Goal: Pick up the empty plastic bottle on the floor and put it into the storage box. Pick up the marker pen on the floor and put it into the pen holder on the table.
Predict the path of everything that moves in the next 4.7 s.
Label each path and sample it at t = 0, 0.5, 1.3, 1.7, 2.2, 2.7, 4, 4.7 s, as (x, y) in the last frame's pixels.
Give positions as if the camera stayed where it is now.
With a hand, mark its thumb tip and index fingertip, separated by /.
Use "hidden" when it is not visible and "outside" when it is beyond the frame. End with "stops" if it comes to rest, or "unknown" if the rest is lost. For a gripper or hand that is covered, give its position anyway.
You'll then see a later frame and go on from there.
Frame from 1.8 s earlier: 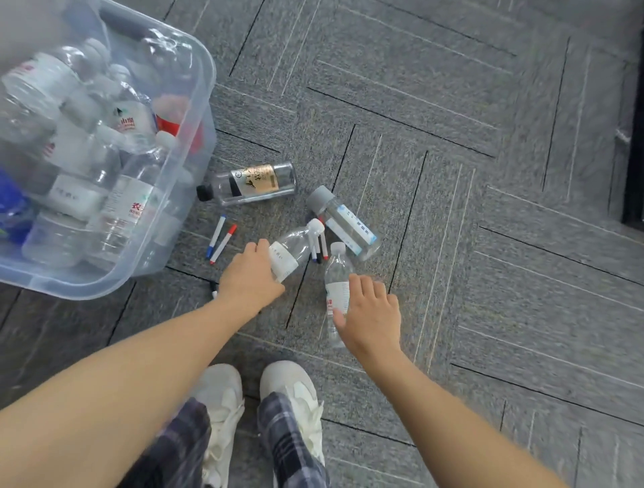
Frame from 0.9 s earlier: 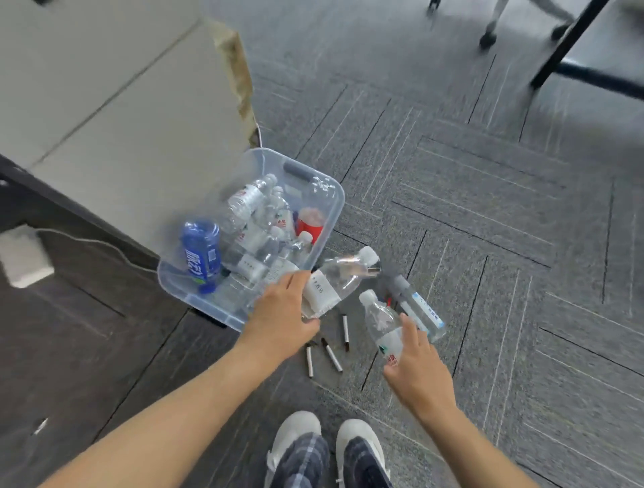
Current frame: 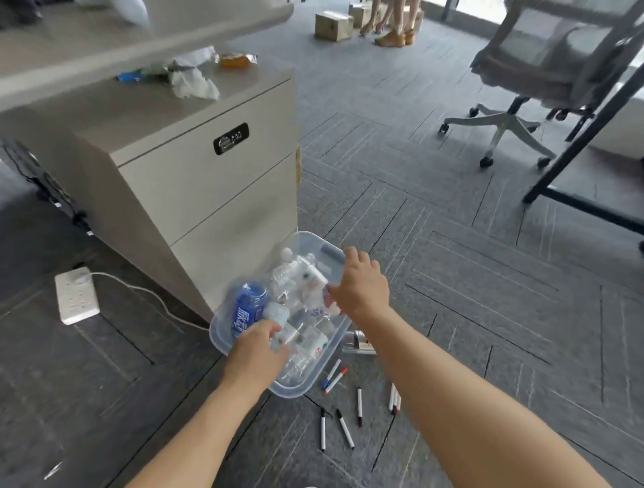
clear water bottle with white label and white cap: (308, 278) (326, 273) stops
clear bottle with gold label and black cap: (359, 343) (359, 343) (370, 347) (379, 361) (332, 327) (303, 328) stops
clear bottle with light blue label and grey cap: (434, 381) (434, 381) (427, 381) (423, 392) (426, 360) (340, 294) (305, 292) (305, 292)
left hand: (288, 342)/(279, 324) (384, 366)/(380, 349) (381, 360)/(373, 335) (397, 374)/(381, 348) (355, 344)/(330, 317) (277, 333)/(268, 322) (323, 430)/(319, 428) (331, 424)/(328, 420)
right hand: (326, 281)/(344, 250) (418, 367)/(423, 343) (430, 394)/(438, 374) (424, 413)/(438, 392) (428, 389)/(440, 362) (338, 323)/(356, 302) (365, 429)/(365, 414) (361, 405)/(362, 401)

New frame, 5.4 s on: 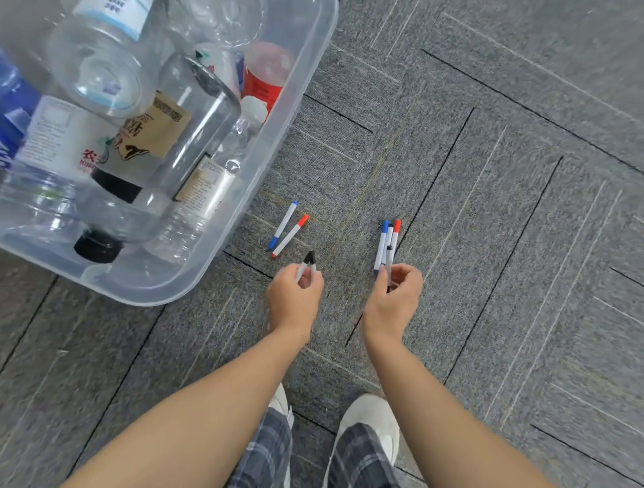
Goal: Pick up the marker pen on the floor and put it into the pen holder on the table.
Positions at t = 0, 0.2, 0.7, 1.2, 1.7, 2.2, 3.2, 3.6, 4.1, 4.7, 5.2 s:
bunch of white markers with black, red and blue caps: (306, 271) (293, 244) (295, 225) (294, 221) (284, 215) (320, 221) (324, 239) (330, 231) hidden hidden hidden
bunch of white markers with blue, red and black caps: (388, 252) (390, 248) (391, 245) (390, 252) (386, 246) (391, 250) (392, 245) (395, 235) outside hidden hidden
left hand: (315, 268)/(312, 283) (296, 247)/(294, 250) (307, 240)/(292, 234) (298, 228)/(295, 238) (304, 222)/(280, 217) (326, 223)/(317, 242) (344, 235)/(323, 258) (348, 221)/(337, 251) unknown
right hand: (386, 265)/(392, 267) (396, 255)/(400, 256) (386, 247)/(394, 253) (384, 257)/(379, 261) (372, 246)/(385, 250) (381, 241)/(380, 252) (381, 240)/(384, 248) (387, 221)/(379, 240) unknown

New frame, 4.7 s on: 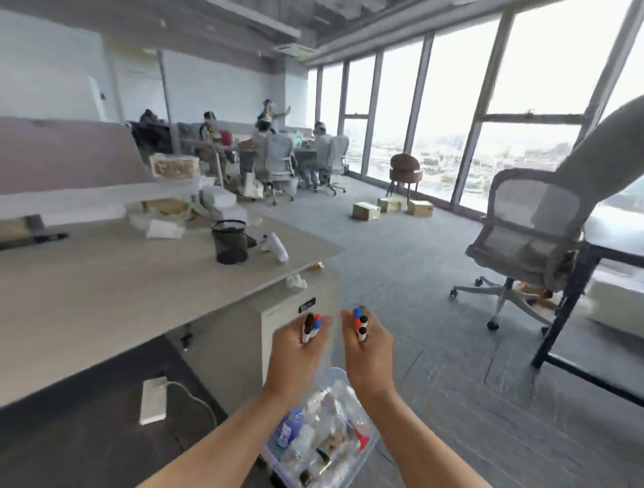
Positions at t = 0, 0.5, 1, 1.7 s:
bunch of white markers with black, red and blue caps: (310, 328) (206, 274) (214, 224) (213, 206)
bunch of white markers with blue, red and black caps: (360, 325) (259, 270) (240, 213) (238, 192)
left hand: (327, 316)/(314, 342) (224, 259)/(206, 291) (224, 216)/(223, 231) (224, 197)/(227, 210)
right hand: (345, 312)/(353, 334) (244, 262)/(249, 277) (230, 207)/(236, 220) (229, 187)/(231, 202)

